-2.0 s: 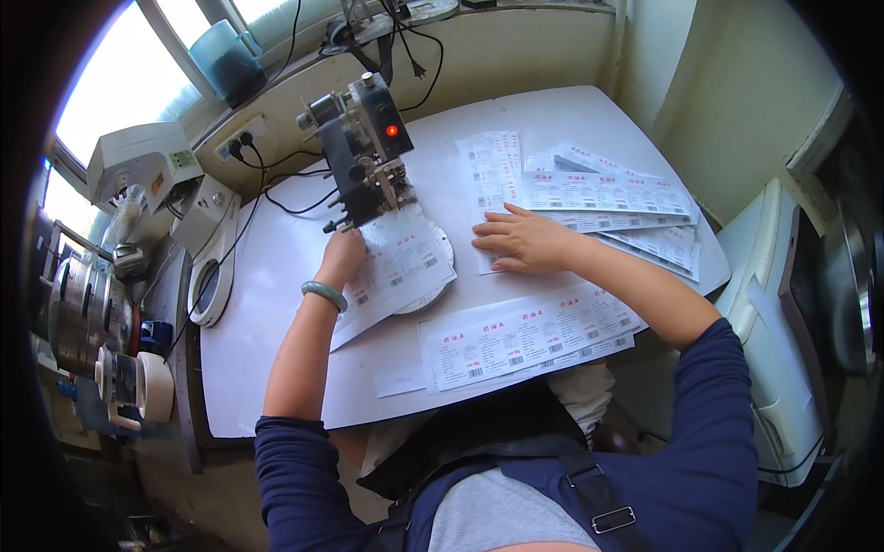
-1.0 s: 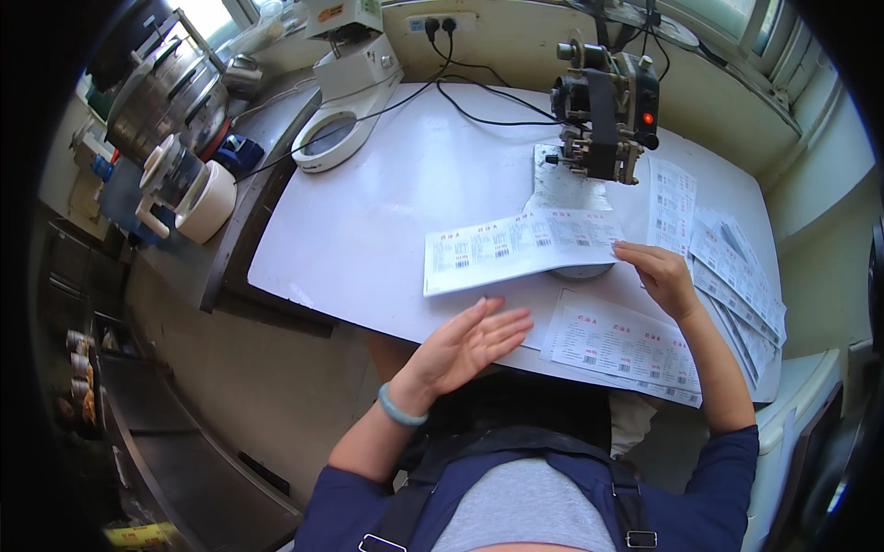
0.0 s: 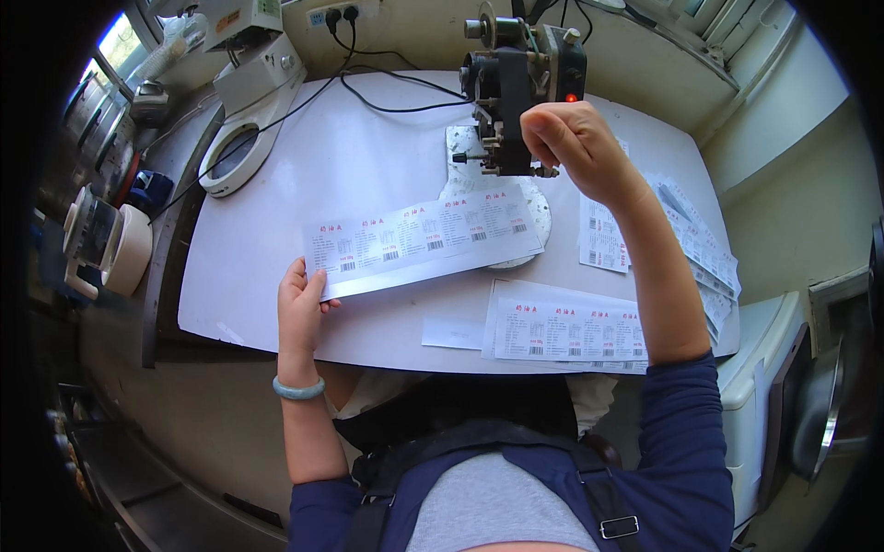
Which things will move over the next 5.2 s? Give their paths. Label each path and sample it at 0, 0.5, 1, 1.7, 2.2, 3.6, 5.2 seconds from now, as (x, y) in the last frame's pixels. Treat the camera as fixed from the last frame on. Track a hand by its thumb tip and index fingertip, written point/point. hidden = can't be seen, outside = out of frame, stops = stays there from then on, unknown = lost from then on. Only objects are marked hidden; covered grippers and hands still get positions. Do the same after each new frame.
label sheet with wide bottom margin: (425, 241) (421, 247) (427, 248) (451, 245) (453, 247) (522, 237) (582, 246)
black stamping machine head with lever: (522, 94) (523, 104) (525, 107) (524, 109) (526, 113) (526, 128) (521, 93)
left hand: (320, 268)/(325, 256) (320, 266)/(325, 256) (327, 263)/(336, 251) (349, 258)/(356, 247) (355, 255)/(362, 243) (441, 246)/(418, 215) (494, 320)/(483, 275)
right hand: (524, 112)/(542, 159) (526, 143)/(553, 185) (544, 157)/(558, 203) (541, 155)/(553, 205) (570, 148)/(570, 197) (519, 241)/(541, 246) (576, 117)/(555, 158)

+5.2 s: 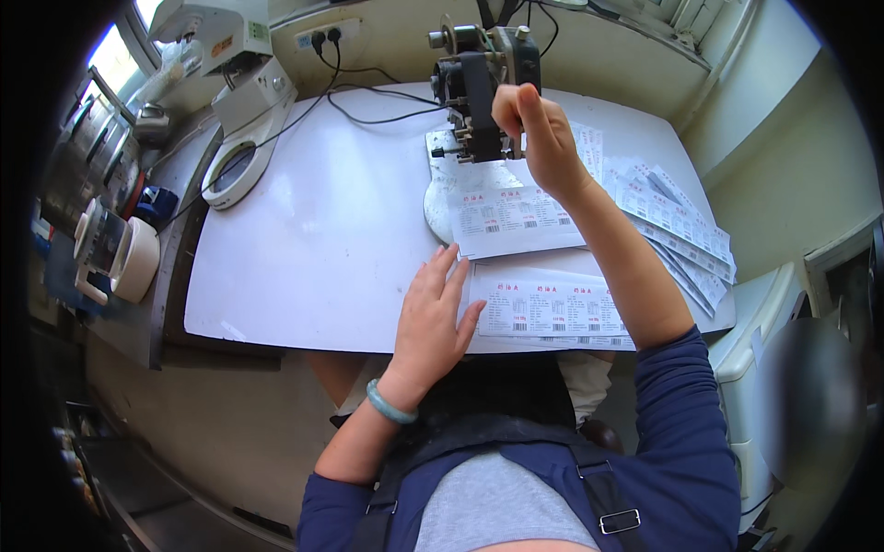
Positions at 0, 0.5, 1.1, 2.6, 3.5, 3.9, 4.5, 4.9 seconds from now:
label sheet with wide bottom margin: (546, 218) (539, 202) (533, 203) (655, 224) stops
narrow label sheet: (569, 309) (569, 309) (569, 309) (453, 255) (419, 235) (435, 227) (466, 217) (478, 216)
black stamping machine head with lever: (483, 91) (487, 86) (487, 86) (487, 86) (499, 131) (491, 108) (492, 102) (496, 113)
left hand: (476, 302)/(462, 259) (463, 327)/(466, 290) (460, 328)/(466, 295) (346, 278)/(364, 266) (330, 248)/(333, 251) (350, 236)/(352, 240) (386, 224)/(385, 228) (401, 220)/(400, 224)
right hand: (523, 101)/(514, 143) (557, 245)/(547, 231) (557, 222)/(546, 206) (488, 274)/(470, 257) (475, 236)/(505, 242) (488, 169)/(519, 202) (498, 147)/(520, 188) (496, 181)/(519, 207)

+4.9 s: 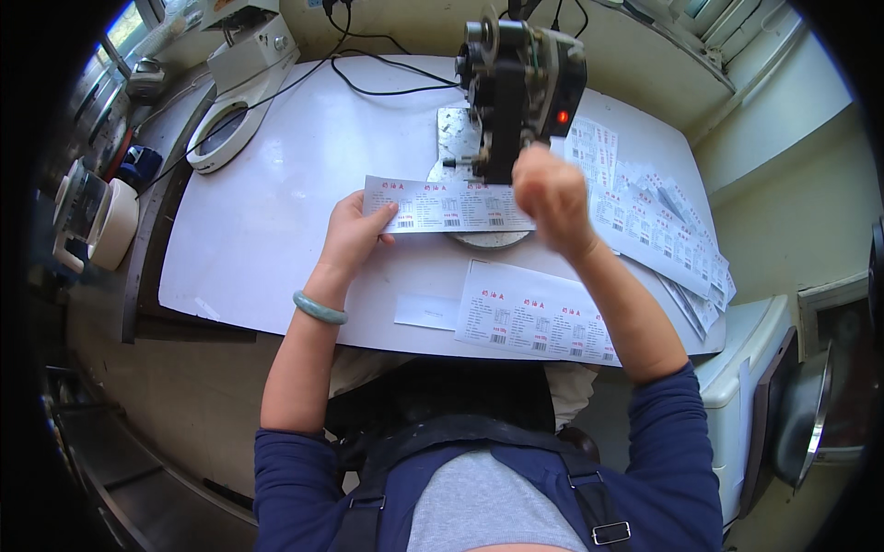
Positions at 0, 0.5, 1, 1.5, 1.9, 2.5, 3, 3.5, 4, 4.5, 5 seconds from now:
narrow label sheet: (481, 207) (505, 203) (528, 207) (563, 213) (563, 213) (776, 212) (664, 240) stops
label sheet with wide top margin: (546, 313) (546, 313) (546, 313) (546, 313) (546, 313) (546, 313) (550, 322) (537, 327) (418, 225) (409, 220) (438, 207)
black stamping machine head with lever: (517, 99) (517, 106) (517, 76) (521, 123) (516, 73) (516, 73) (516, 73) (516, 73) (516, 73) (523, 122) (521, 94)
left hand: (396, 202)/(394, 205) (427, 204)/(408, 179) (477, 271)/(468, 220) (458, 313)/(445, 261) (451, 348)/(444, 296) (470, 363)/(476, 317) (446, 355)/(453, 315) (454, 332)/(468, 332) (319, 243)/(327, 238) (314, 239)/(324, 234) (346, 220)/(354, 217)
right hand: (513, 177)/(531, 207) (500, 197)/(522, 218) (552, 85)/(538, 139) (478, 247)/(510, 249) (569, 97)/(554, 87) (755, 263)/(767, 232) (544, 361)/(546, 320) (546, 356)/(541, 345) (615, 65)/(571, 74) (476, 243)/(518, 251) (510, 166)/(526, 192)

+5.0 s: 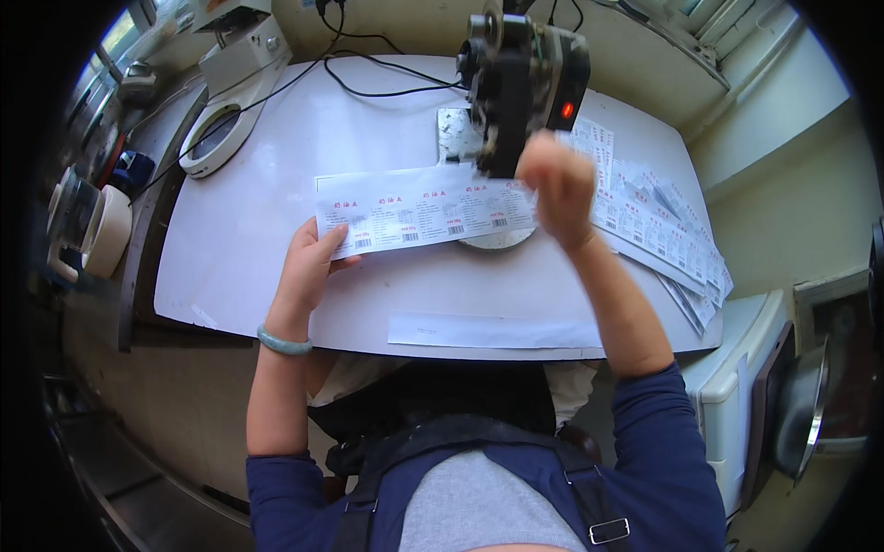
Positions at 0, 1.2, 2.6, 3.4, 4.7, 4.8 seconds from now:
label sheet with wide top margin: (435, 208) (524, 203) (632, 221) stops
black stamping machine head with lever: (519, 94) (525, 123) (528, 71) stops
left hand: (342, 223)/(351, 220) (443, 209)/(413, 180) (452, 218)/(453, 208) (446, 159)/(436, 158) (328, 69)/(324, 67) (320, 32)/(312, 26)
right hand: (511, 168)/(526, 193) (510, 225)/(523, 225) (645, 123)/(630, 87) (614, 303)/(622, 284) (626, 316)/(632, 289) (625, 319)/(633, 294)

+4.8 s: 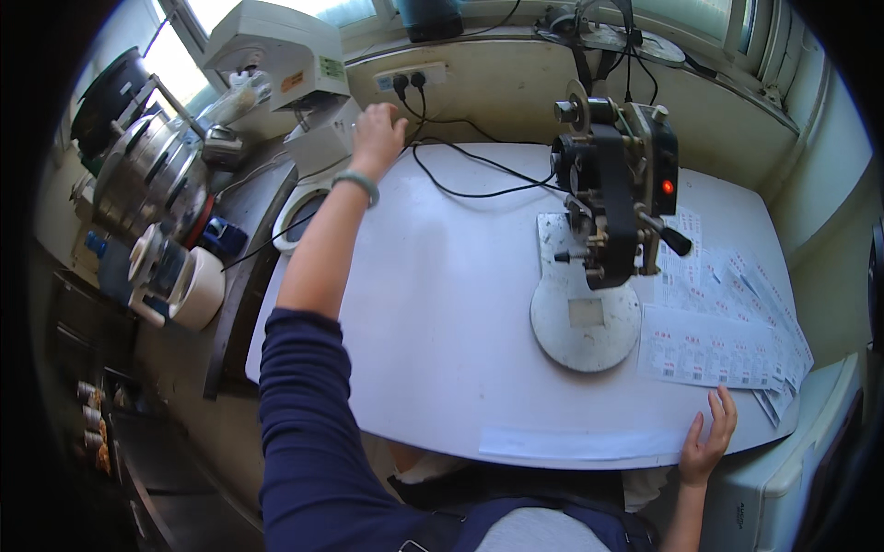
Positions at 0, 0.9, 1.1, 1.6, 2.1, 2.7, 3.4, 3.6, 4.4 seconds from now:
label sheet with wide top margin: (710, 348) (710, 348) (710, 348) (710, 348) (733, 369) (747, 360) (771, 385) (791, 479) (729, 463)
black power plug with cord: (401, 83) (375, 77) (293, 76) (412, 209) stops
left hand: (403, 122)/(394, 115) (379, 77)/(363, 79) (308, 80)/(299, 85) (409, 202)/(399, 221) (565, 425)/(562, 407) (659, 445)/(683, 423) (630, 459)/(659, 425) (622, 450)/(626, 389) (592, 419)/(600, 412)
right hand: (704, 419)/(714, 395) (699, 428)/(710, 406) (696, 423)/(707, 402) (688, 411)/(696, 398) (713, 355)/(722, 309) (738, 345)/(744, 312) (765, 357)/(770, 346) (753, 423)/(755, 419) (733, 421)/(756, 399)

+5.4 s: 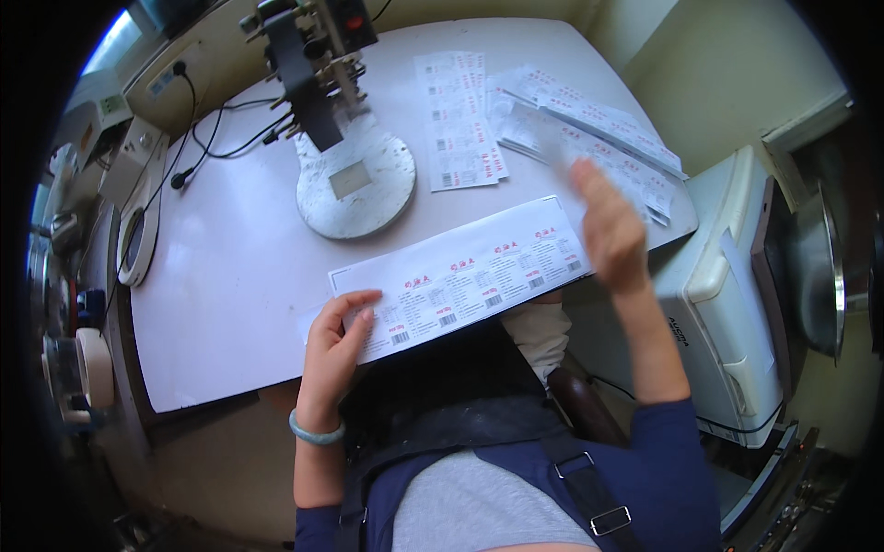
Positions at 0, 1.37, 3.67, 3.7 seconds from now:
label sheet with wide top margin: (463, 276) (453, 256) (425, 261) (423, 261)
narrow label sheet: (587, 163) (470, 284) hidden hidden
bunch of printed label sheets: hidden (590, 139) (447, 292) (437, 294)
left hand: (365, 308)/(376, 294) (366, 324)/(378, 296) (324, 334)/(311, 304) (328, 336)/(315, 305)
right hand: (584, 209)/(576, 179) (599, 166)/(590, 144) (551, 235)/(554, 201) (561, 211)/(566, 180)

